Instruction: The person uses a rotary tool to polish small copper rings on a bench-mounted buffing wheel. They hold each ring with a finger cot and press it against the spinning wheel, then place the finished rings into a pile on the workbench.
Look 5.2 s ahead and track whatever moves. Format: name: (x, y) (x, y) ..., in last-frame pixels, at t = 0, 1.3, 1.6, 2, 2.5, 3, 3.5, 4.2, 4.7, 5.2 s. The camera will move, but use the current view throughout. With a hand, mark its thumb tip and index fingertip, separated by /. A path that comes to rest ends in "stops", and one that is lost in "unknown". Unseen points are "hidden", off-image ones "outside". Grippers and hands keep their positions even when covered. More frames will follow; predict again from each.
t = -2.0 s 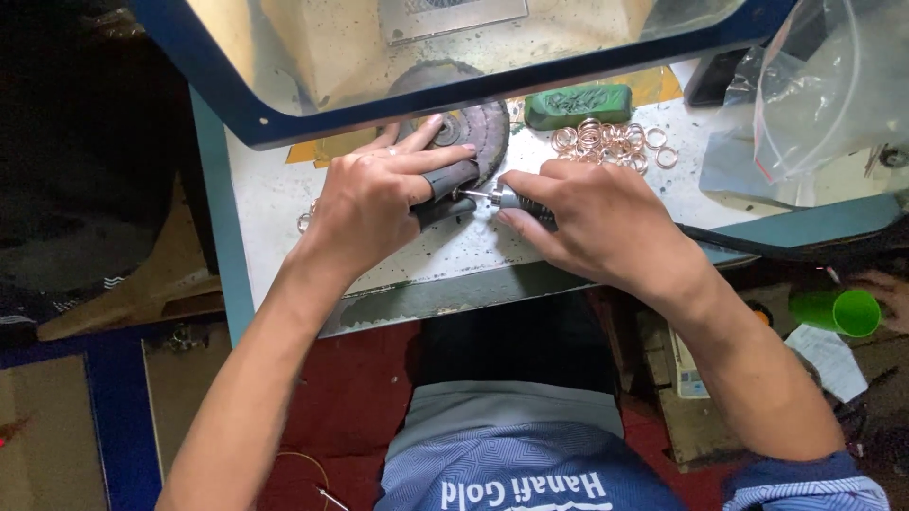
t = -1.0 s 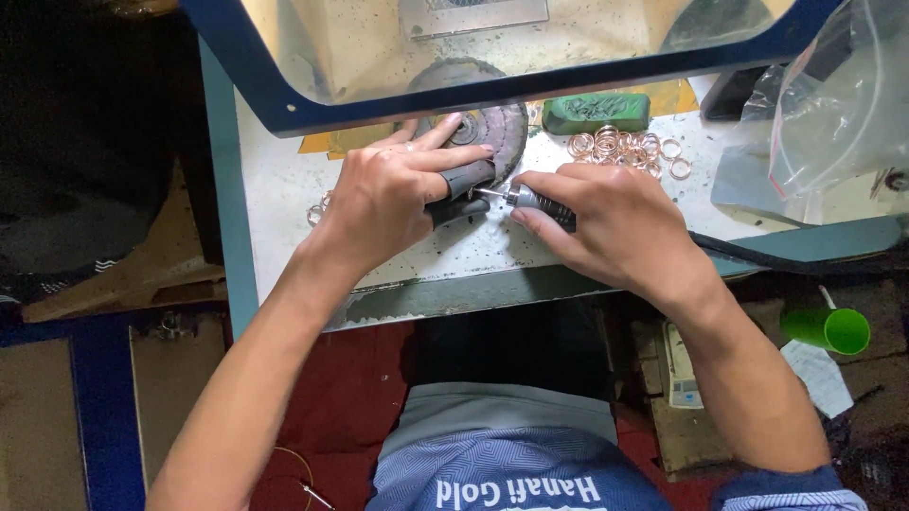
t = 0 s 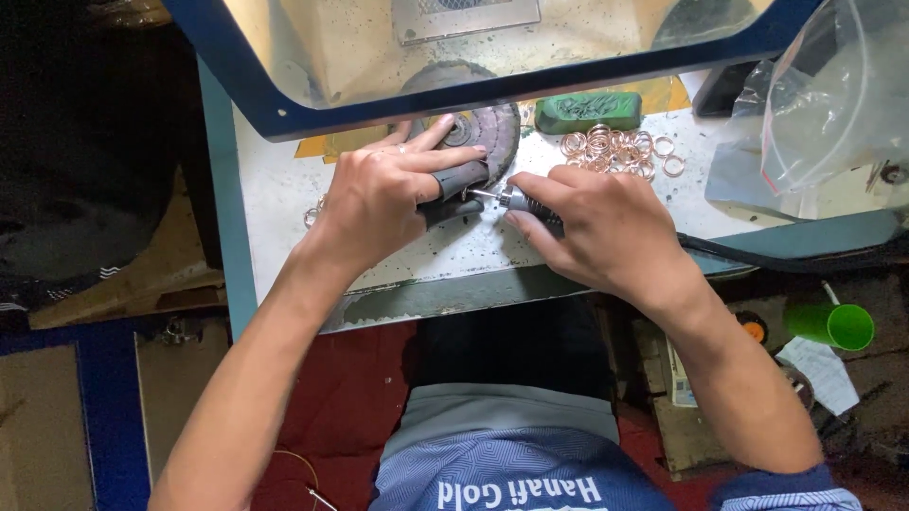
grey rotary tool handpiece: (531, 206) (594, 208) (589, 211) (591, 211) (594, 216) (604, 213) (650, 175) (607, 196) stops
small copper ring: (464, 193) (459, 189) (459, 187) (458, 184) (458, 161) (390, 175) stops
left hand: (444, 191)/(464, 191) (463, 203)/(467, 182) (462, 204)/(469, 175) (469, 209)/(471, 179) (460, 207)/(466, 177) (417, 228)/(404, 199) (388, 226)/(357, 184) (376, 221)/(350, 189) (376, 212)/(326, 232) (381, 226)/(346, 224)
right hand: (516, 216)/(513, 187) (568, 214)/(573, 175) (566, 220)/(573, 180) (567, 218)/(574, 180) (569, 225)/(577, 184) (590, 232)/(589, 167) (621, 190)/(641, 123) (613, 201)/(608, 154) (615, 180)/(614, 157) (612, 181)/(611, 162)

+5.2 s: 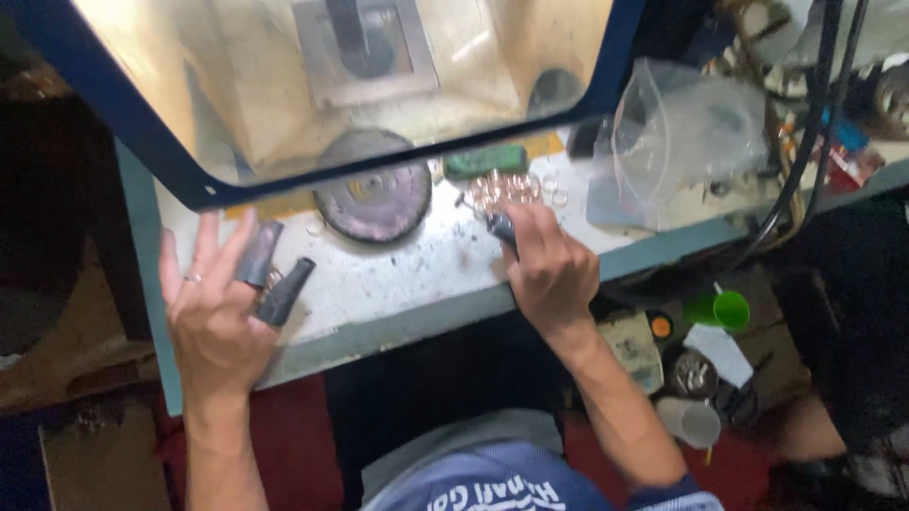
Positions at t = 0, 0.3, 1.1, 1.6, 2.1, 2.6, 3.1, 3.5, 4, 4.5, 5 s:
grey rotary tool handpiece: (504, 231) (499, 231) (390, 242) (394, 201) (399, 204) (410, 225) (537, 200) (533, 199) (529, 202) (464, 253) (440, 248)
left hand: (313, 282)/(279, 283) (313, 282)/(258, 314) (361, 301)/(337, 265) (380, 286)/(350, 280) (390, 260)/(372, 251) (367, 259)/(379, 247) (360, 258)/(379, 242) (359, 261)/(377, 241) (358, 261)/(376, 245) (358, 247)/(378, 237) (361, 239)/(376, 238)
right hand: (511, 221)/(506, 207) (512, 216)/(500, 208) (405, 266)/(390, 232) (389, 228)/(385, 195) (383, 227)/(386, 190) (389, 242)/(403, 206) (520, 192)/(541, 178) (518, 194)/(538, 175) (517, 196)/(534, 177) (448, 265)/(449, 232) (427, 258)/(431, 230)

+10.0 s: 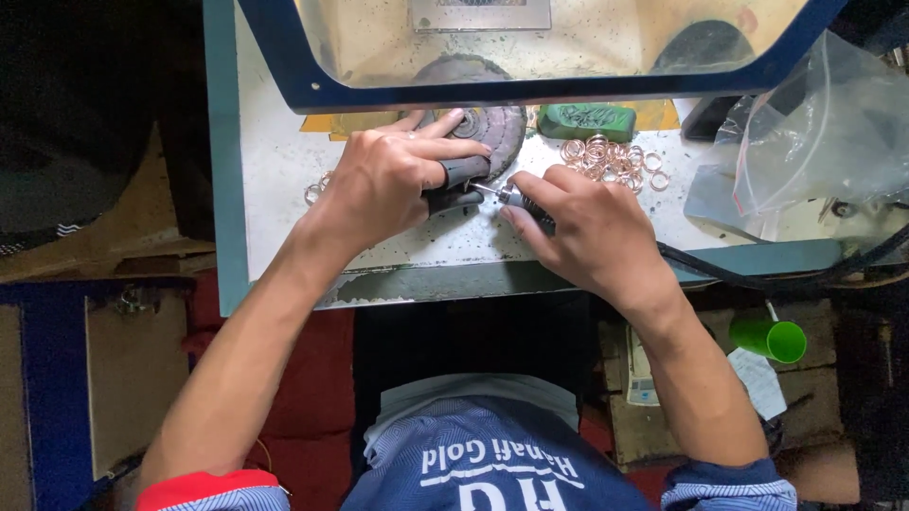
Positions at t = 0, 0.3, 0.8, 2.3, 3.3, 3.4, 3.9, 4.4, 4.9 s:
grey rotary tool handpiece: (527, 203) (527, 206) (526, 204) (527, 209) (619, 210) (648, 204) (679, 193) (633, 185) (593, 200)
small copper ring: (467, 186) (468, 187) (467, 186) (465, 186) (464, 185) (464, 186) (406, 196) (381, 181) hidden
left hand: (441, 182)/(463, 181) (449, 184)/(466, 182) (454, 188)/(463, 182) (424, 173)/(436, 197) (437, 168)/(457, 182) (411, 160)/(445, 195) (410, 196)/(400, 204) (368, 220)/(317, 225) (347, 189)/(358, 210)
right hand: (509, 212)/(513, 184) (512, 215)/(512, 186) (511, 210)/(511, 181) (508, 218)/(516, 180) (606, 221)/(618, 159) (637, 214)/(649, 158) (652, 202)/(678, 155) (622, 188)/(636, 152) (579, 196)/(590, 175)

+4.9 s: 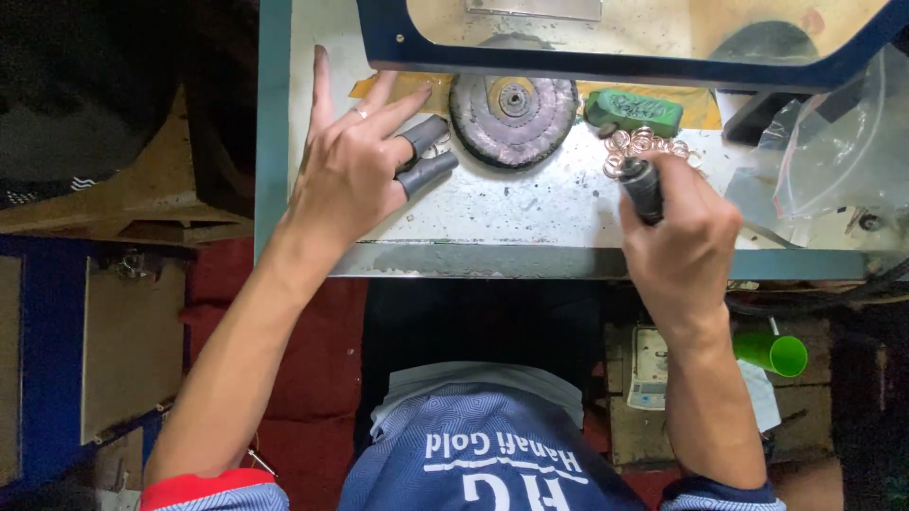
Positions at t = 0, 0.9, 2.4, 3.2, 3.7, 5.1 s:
grey rotary tool handpiece: (642, 187) (545, 136) (672, 162) (567, 193) stops
left hand: (394, 158)/(404, 179) (465, 169)/(489, 179) (467, 165)/(464, 188) (469, 173)/(486, 170) (484, 161)/(478, 175) (498, 168)/(513, 161)
right hand: (627, 184)/(644, 162) (519, 145)/(529, 134) (653, 156)/(684, 129) (545, 203)/(560, 154) (542, 202)/(563, 164) (545, 198)/(560, 163)

